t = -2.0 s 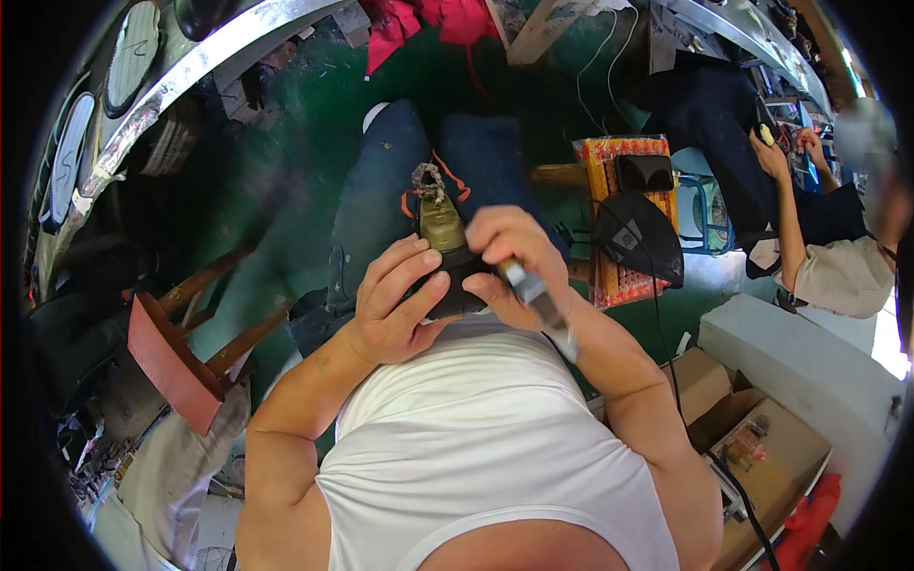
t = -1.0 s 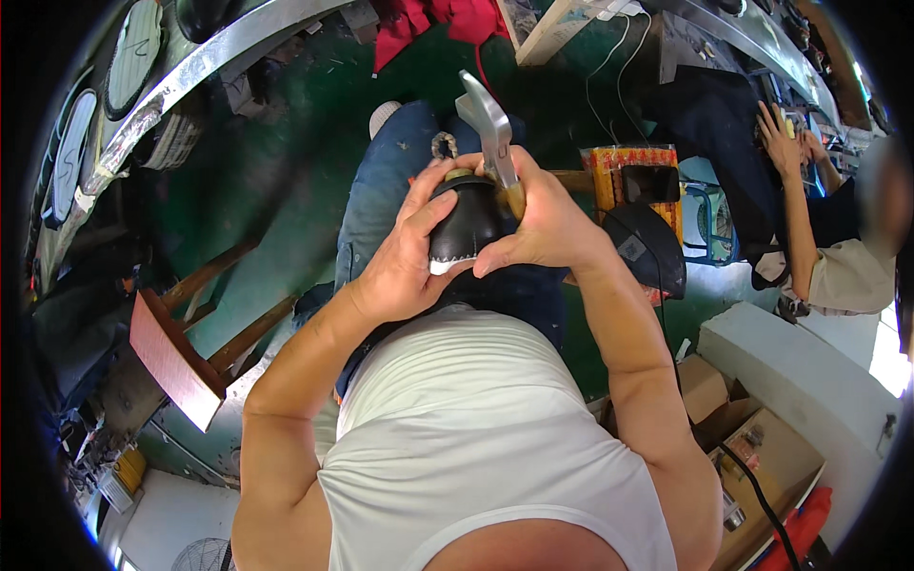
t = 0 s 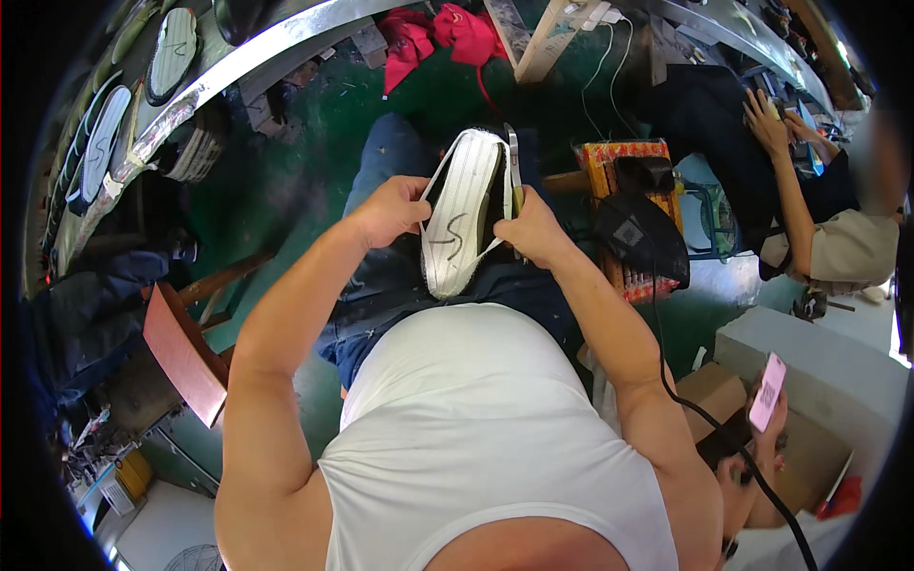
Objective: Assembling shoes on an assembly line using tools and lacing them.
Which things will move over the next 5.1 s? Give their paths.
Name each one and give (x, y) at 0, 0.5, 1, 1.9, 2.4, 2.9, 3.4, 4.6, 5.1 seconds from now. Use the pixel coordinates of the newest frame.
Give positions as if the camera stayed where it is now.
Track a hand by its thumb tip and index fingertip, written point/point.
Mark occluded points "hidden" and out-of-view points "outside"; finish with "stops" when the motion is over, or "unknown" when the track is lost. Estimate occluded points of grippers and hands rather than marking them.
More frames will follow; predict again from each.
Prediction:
black shoe with orange laces: (464, 214) (481, 209) (475, 213) (473, 203) (478, 202) (472, 202) (473, 206) (471, 204) (485, 207)
metal lasting pliers with yellow handles: (514, 186) (502, 237) (494, 239) (505, 237) (513, 211) (499, 182) (487, 219) (499, 216) (533, 207)
left hand: (435, 204)/(452, 190) (465, 244)/(451, 197) (418, 185)/(447, 197) (433, 193)/(441, 185) (457, 216)/(465, 177) (462, 228)/(470, 183) (449, 236)/(438, 208) (443, 194)/(441, 191) (460, 190)/(456, 191)
right hand: (493, 221)/(503, 196) (521, 257)/(517, 235) (510, 265)/(518, 255) (526, 259)/(522, 221) (521, 233)/(527, 223) (498, 193)/(512, 202) (491, 237)/(503, 238) (507, 251)/(503, 251) (543, 223)/(542, 236)

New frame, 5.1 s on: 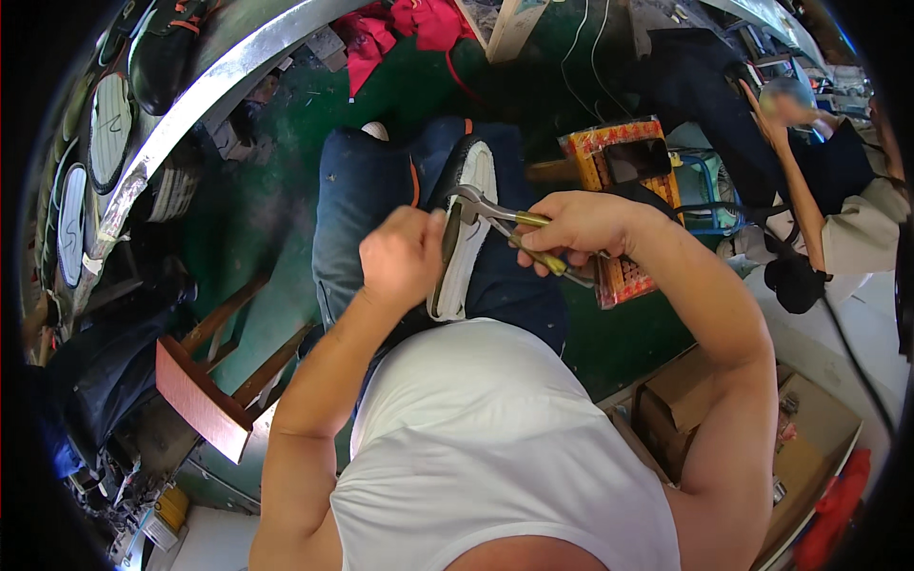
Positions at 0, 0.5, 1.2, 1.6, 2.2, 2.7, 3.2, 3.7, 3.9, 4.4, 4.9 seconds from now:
black shoe with orange laces: (463, 228) (454, 226) (437, 227) (442, 232) (443, 232) (448, 236) (445, 238) (450, 237) (448, 236) (451, 234) (456, 232)
metal lasting pliers with yellow handles: (514, 228) (486, 224) (492, 226) (472, 176) (478, 259) (482, 252) (484, 278) (513, 260) (490, 197) (498, 255) (496, 290)
left hand: (433, 216)/(430, 215) (431, 190)/(428, 185) (439, 186)/(433, 186) (453, 199)/(436, 196) (457, 199)/(447, 195) (451, 214)/(429, 201) (455, 232)/(432, 198) (445, 254)/(411, 201) (450, 252)/(415, 201) (434, 268)/(409, 227) (446, 287)/(411, 227)
right hand: (527, 247)/(527, 258) (493, 244)/(507, 241) (503, 245)/(491, 263) (475, 186)/(498, 208) (510, 277)/(498, 253) (499, 250)/(501, 239) (518, 286)/(513, 267) (513, 285)/(531, 292) (485, 208)/(501, 217) (493, 279)/(516, 284) (501, 304)/(527, 300)

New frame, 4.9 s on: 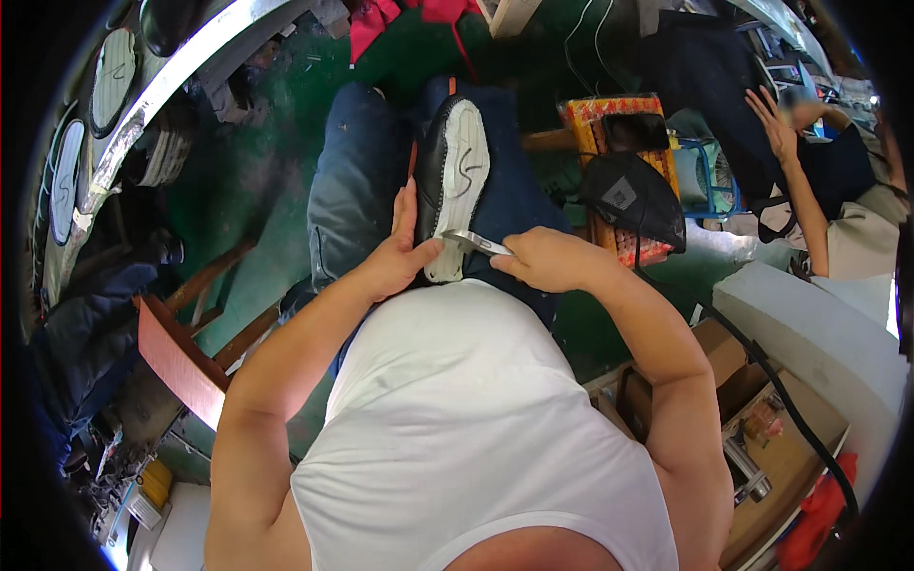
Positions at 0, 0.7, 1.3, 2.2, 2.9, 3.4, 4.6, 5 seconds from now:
black shoe with orange laces: (453, 188) (422, 176) (423, 177) (413, 174) (415, 168) (420, 173) (422, 173) (428, 175)
metal lasting pliers with yellow handles: (490, 247) (529, 141) hidden hidden hidden hidden outside outside
left hand: (438, 243)/(407, 181) (381, 128)/(427, 129) (387, 126)/(418, 136) (385, 139)/(391, 158) (406, 162)/(409, 151) (348, 188)/(336, 165) (429, 180)/(439, 166) (407, 190)/(411, 177)
right hand: (494, 260)/(521, 261) (529, 139)/(516, 158) outside (467, 144)/(447, 162) (451, 139)/(443, 154) (455, 138)/(445, 140) (431, 185)/(436, 187) (475, 167)/(479, 163)

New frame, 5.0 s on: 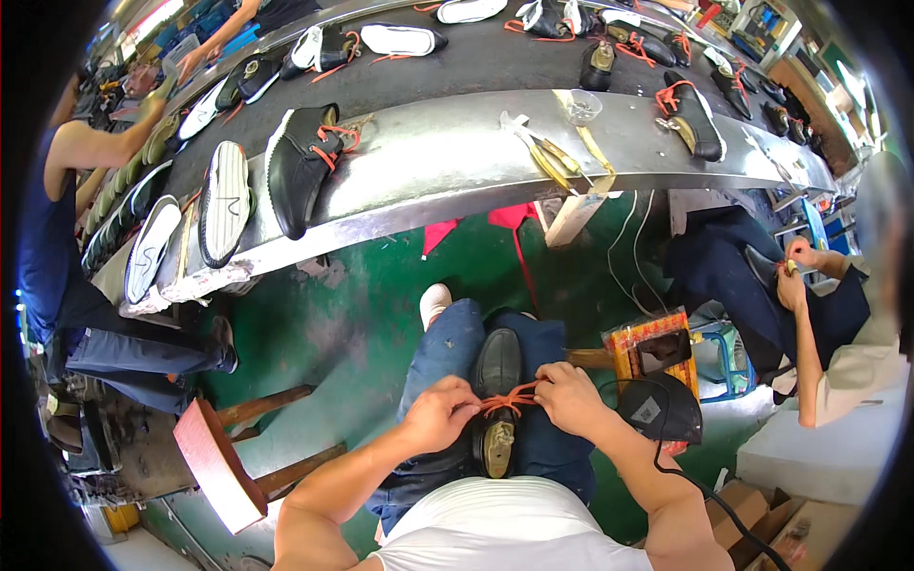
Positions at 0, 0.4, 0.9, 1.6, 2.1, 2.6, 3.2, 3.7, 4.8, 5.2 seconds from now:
black shoe with orange laces: (497, 403) (485, 398) (442, 181) (477, 65) stops
metal lasting pliers with yellow handles: (544, 153) (544, 153) (544, 153) (544, 153) (554, 168) (561, 342) (555, 405) (513, 433) (494, 405) (466, 353)
black shoe with orange laces: (303, 167) (303, 167) (303, 167) (303, 167) (277, 172) (458, 374) (495, 405) (471, 422) (459, 411) (463, 428)
left hand: (480, 413)/(483, 403) (492, 433)/(467, 382) (435, 171)/(439, 162) (470, 106)/(452, 73) (263, 187)/(266, 192) (467, 422)/(419, 365) (511, 360)/(504, 327) (462, 396)/(457, 349) (435, 361)/(433, 337) (450, 422)/(446, 379)
right hand: (534, 399)/(537, 395) (538, 414)/(545, 394) (537, 334)/(546, 311) (568, 186)/(589, 155) (559, 196)/(562, 176) (549, 356)/(546, 354) (549, 435)/(545, 425) (521, 457)/(503, 450) (505, 431)/(509, 420) (462, 384)/(468, 373)

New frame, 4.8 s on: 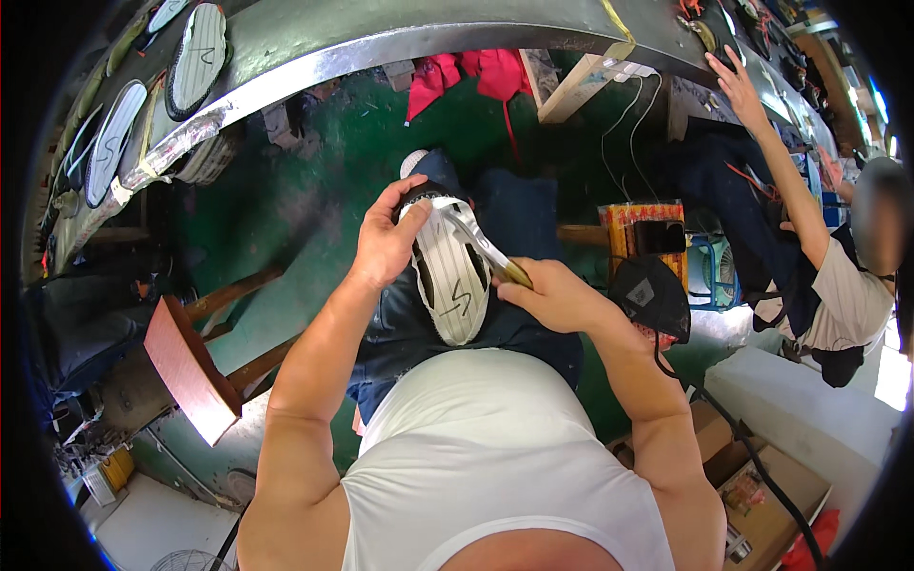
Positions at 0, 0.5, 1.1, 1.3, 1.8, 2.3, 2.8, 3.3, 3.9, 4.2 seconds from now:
metal lasting pliers with yellow handles: (493, 254) (466, 186) (506, 244) (515, 247) (548, 297) (510, 307) (522, 298) (537, 295) (559, 251) (534, 220)
black shoe with orange laces: (448, 266) (460, 279) (453, 262) (458, 269) (499, 266) (499, 264) (502, 267) (505, 258) stops
left hand: (427, 205)/(424, 180) (445, 268)/(442, 217) (432, 268)/(438, 253) (431, 290)/(450, 257) (481, 316)/(465, 254) (486, 321)/(465, 250) (484, 286)/(467, 259) (464, 258)/(462, 240) (490, 274)/(499, 235) (495, 279)/(504, 239)
right hand: (502, 287)/(506, 277) (462, 221)/(464, 216) (483, 273)/(495, 256) (504, 287)/(506, 271) (557, 323)/(555, 300) (532, 328)/(532, 317) (550, 325)/(552, 313) (548, 313)/(547, 293) (555, 281)/(562, 281) (537, 240)/(549, 238)

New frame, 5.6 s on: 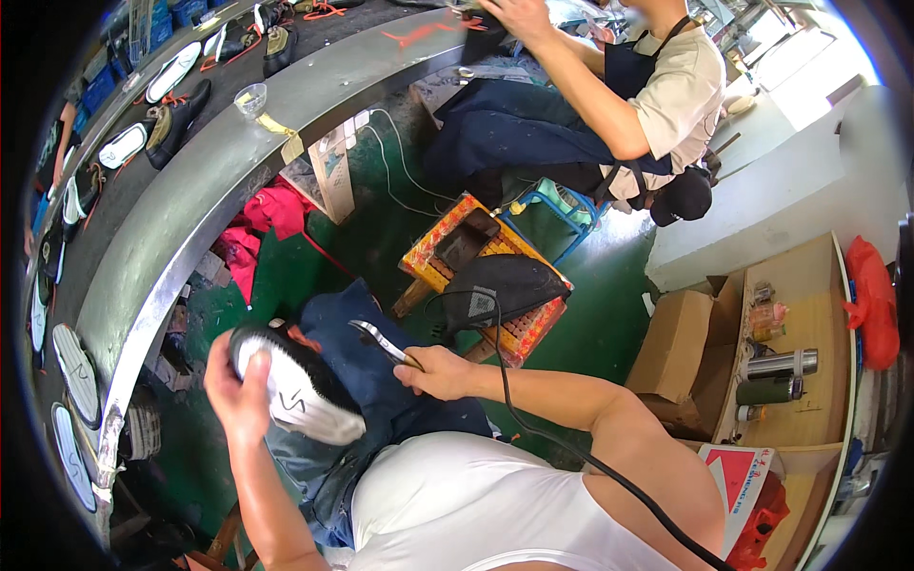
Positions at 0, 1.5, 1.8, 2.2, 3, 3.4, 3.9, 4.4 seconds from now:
metal lasting pliers with yellow handles: (391, 350) (386, 368) (379, 365) (367, 381) (382, 382) (327, 355) (352, 349) (380, 399)
black shoe with orange laces: (296, 385) (359, 383) (361, 384) (360, 393) (345, 394) (352, 395) stops
left hand: (259, 351)/(245, 333) (348, 396)/(345, 398) (323, 371)/(328, 371) (308, 377)/(345, 377) (319, 373)/(322, 363) (329, 369)/(328, 365) (335, 369)/(336, 366) (341, 371)/(339, 366)
right hand: (397, 370)/(407, 376) (418, 377)/(404, 361) (395, 383)/(414, 377) (382, 393)/(401, 379) (396, 393)/(398, 409) (341, 356)/(369, 358) (366, 361)/(387, 357) (407, 396)/(378, 374)

